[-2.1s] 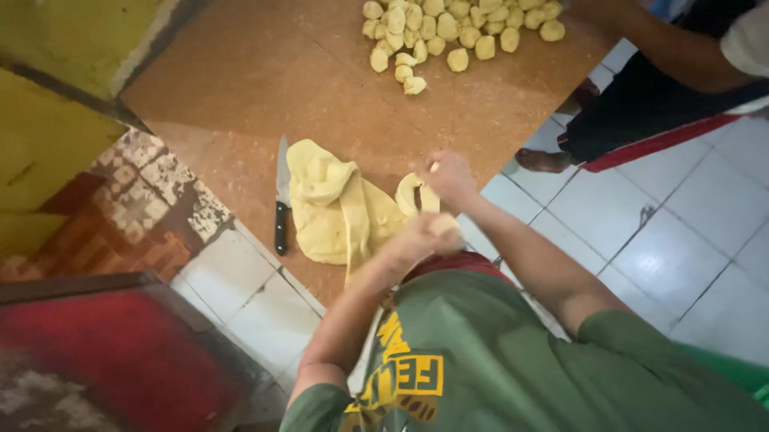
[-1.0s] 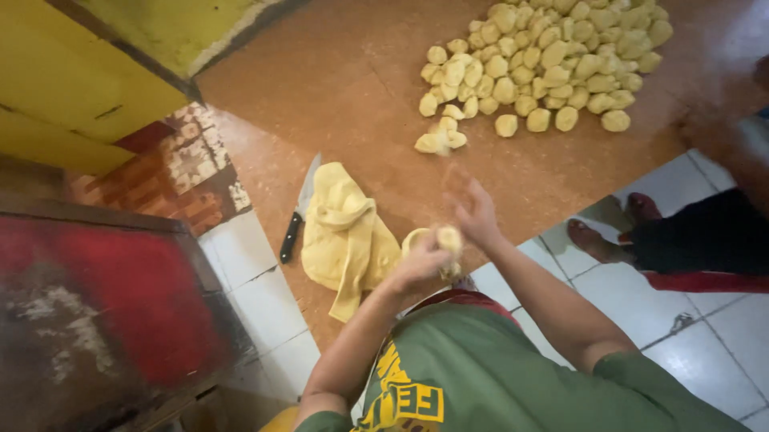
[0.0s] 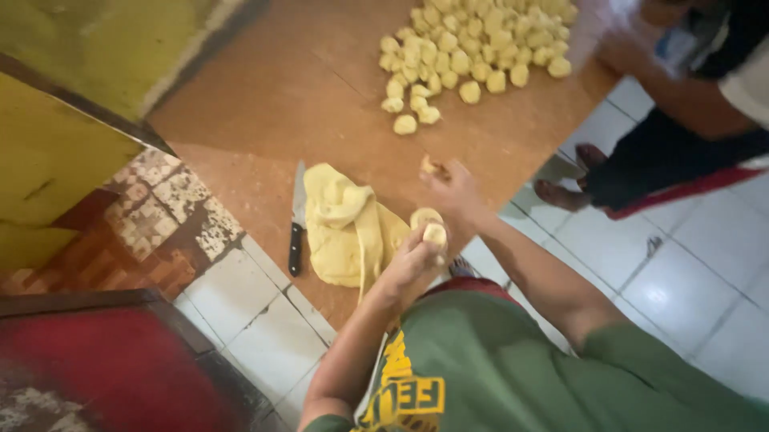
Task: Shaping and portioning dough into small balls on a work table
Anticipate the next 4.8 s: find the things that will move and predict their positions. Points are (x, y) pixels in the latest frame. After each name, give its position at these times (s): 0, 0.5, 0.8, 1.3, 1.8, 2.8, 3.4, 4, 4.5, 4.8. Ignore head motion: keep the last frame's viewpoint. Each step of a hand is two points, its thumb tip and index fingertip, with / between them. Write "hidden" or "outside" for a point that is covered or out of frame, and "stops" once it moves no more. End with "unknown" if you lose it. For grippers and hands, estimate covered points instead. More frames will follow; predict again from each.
rope of yellow dough: (430, 230) (450, 222) (450, 205) (443, 215) (436, 228) (449, 228) (444, 241) (462, 222) (482, 213) (474, 225)
left hand: (441, 248)/(451, 240) (448, 193)/(458, 204) (466, 193)/(470, 204) (437, 192)/(449, 199) (441, 239)/(436, 218) (422, 238)/(428, 216) (444, 247)/(448, 233) (468, 214)/(473, 221) (468, 197)/(481, 216) (471, 212)/(481, 213)
right hand: (425, 178)/(433, 167) (441, 178)/(450, 193) (418, 157)/(427, 152) (425, 184)/(430, 190) (430, 180)/(423, 170) (464, 181)/(477, 192) (469, 189)/(463, 171) (456, 173)/(469, 192) (470, 173)/(490, 182) (471, 178)/(485, 194)

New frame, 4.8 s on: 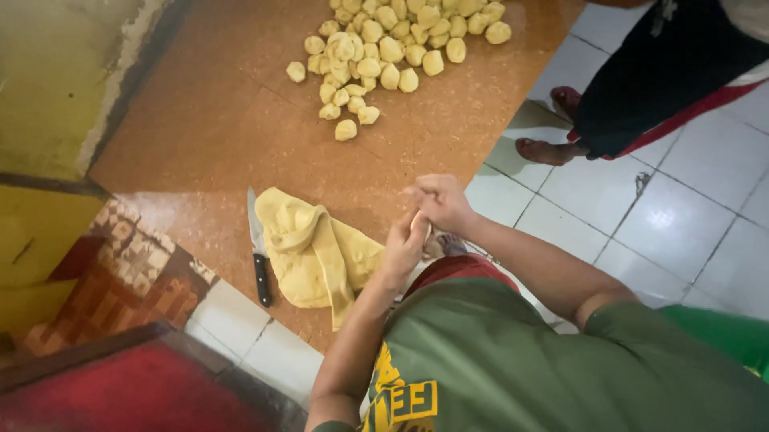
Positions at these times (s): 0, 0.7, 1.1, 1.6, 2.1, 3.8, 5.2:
rope of yellow dough: (424, 234) (425, 284) (423, 247) (428, 246) (412, 263) hidden hidden
long strip of yellow dough: (322, 240) (322, 240) (322, 240) (322, 240) (322, 240) (370, 205) (353, 179)
left hand: (422, 219)/(433, 217) (418, 250)/(419, 253) (421, 244)/(420, 243) (420, 246)/(417, 228) (410, 246)/(420, 249) unknown
right hand: (408, 190)/(427, 203) (408, 249)/(420, 253) (421, 183)/(431, 161) (429, 229)/(431, 223) (405, 242)/(407, 236) (418, 181)/(411, 145) (376, 124)/(385, 77)

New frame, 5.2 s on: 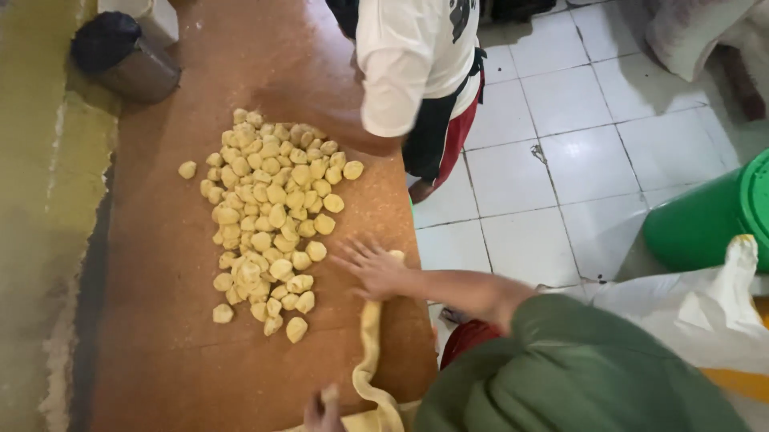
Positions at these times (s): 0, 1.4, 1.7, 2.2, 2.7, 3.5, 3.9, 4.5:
long strip of yellow dough: (368, 354) outside outside outside outside outside (417, 428) (413, 405)
right hand: (354, 300)/(334, 263) (404, 402)/(423, 419) outside (411, 425)/(414, 422) (394, 350)/(398, 341) (379, 370)/(397, 370) outside/(418, 426) (391, 375)/(389, 363)

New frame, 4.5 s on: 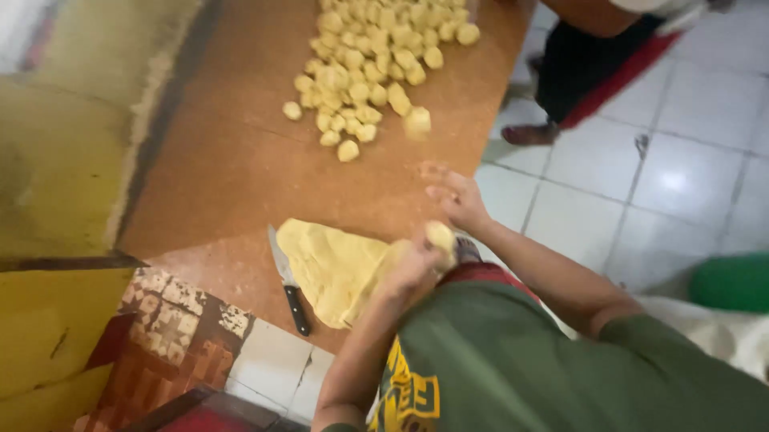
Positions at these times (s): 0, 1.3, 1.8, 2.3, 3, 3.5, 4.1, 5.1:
long strip of yellow dough: (423, 250) (411, 251) (411, 267) (408, 278) (392, 277) (404, 246) (402, 256) (416, 282)
left hand: (453, 264)/(454, 238) (435, 206)/(444, 221) (425, 233)/(414, 213) (411, 260)/(417, 260) (392, 239)/(414, 248) (413, 238)/(406, 224) (410, 237)/(413, 253) (418, 278)/(420, 257)
right hand: (428, 197)/(431, 187) (413, 185)/(421, 199) (411, 245)/(417, 245) (385, 232)/(391, 238) (371, 241)/(384, 244) (389, 204)/(393, 205) (383, 195)/(412, 206) (372, 227)/(375, 209)

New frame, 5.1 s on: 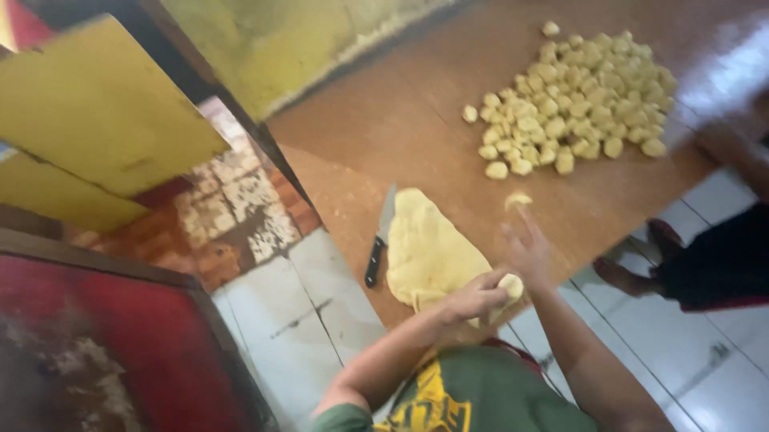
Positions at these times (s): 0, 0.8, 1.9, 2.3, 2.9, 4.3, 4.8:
long strip of yellow dough: (499, 294) (528, 274) (506, 287) (481, 301) (470, 305) (523, 262) (530, 286)
left hand: (506, 291)/(515, 276) (542, 267)/(539, 267) (510, 271)/(511, 249) (495, 265)/(502, 275) (486, 289)/(495, 271) (540, 248)/(538, 259) (527, 267)/(532, 259)
right hand: (500, 225)/(508, 214) (511, 203)/(520, 196) (522, 255)/(524, 264) (490, 242)/(495, 261) (472, 271)/(483, 284) (526, 210)/(536, 225) (533, 255)/(537, 263)

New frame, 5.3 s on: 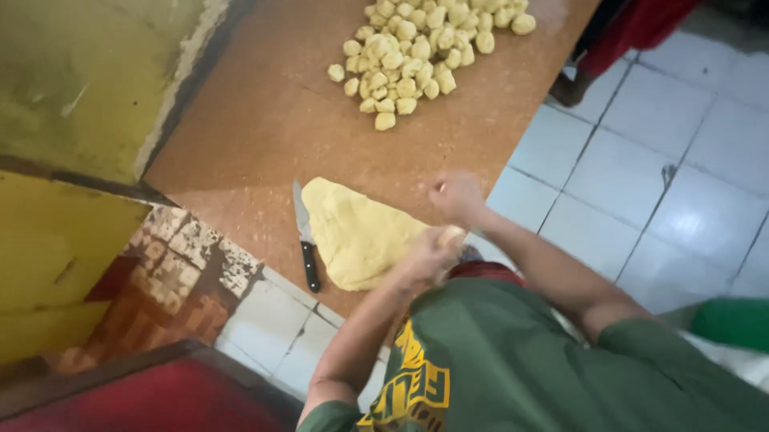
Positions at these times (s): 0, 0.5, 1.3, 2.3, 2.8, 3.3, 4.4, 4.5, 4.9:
black-handled kitchen knife: (305, 238) (305, 238) (305, 238) (305, 238) (303, 237) (311, 253) (320, 257) (327, 263) (445, 316)
long strip of yellow dough: (449, 240) (454, 239) (488, 203) (489, 259) hidden hidden hidden hidden hidden
wedge of yellow dough: hidden hidden hidden hidden hidden hidden (341, 273) (342, 275) (365, 313)
left hand: (456, 234)/(455, 249) (454, 224)/(465, 226) (486, 205)/(480, 193) (496, 262)/(503, 251) (322, 274)/(301, 272) (355, 290)/(353, 284) (348, 280)/(335, 278) (348, 282)/(336, 282) (362, 319)/(353, 321)
right hand: (429, 184)/(438, 191) (442, 205)/(464, 215) (493, 185)/(499, 194) (463, 191)/(475, 187) (480, 267)/(476, 248) (406, 269)/(396, 255) (346, 277)/(316, 253) (353, 280)/(324, 259) (469, 329)/(437, 306)

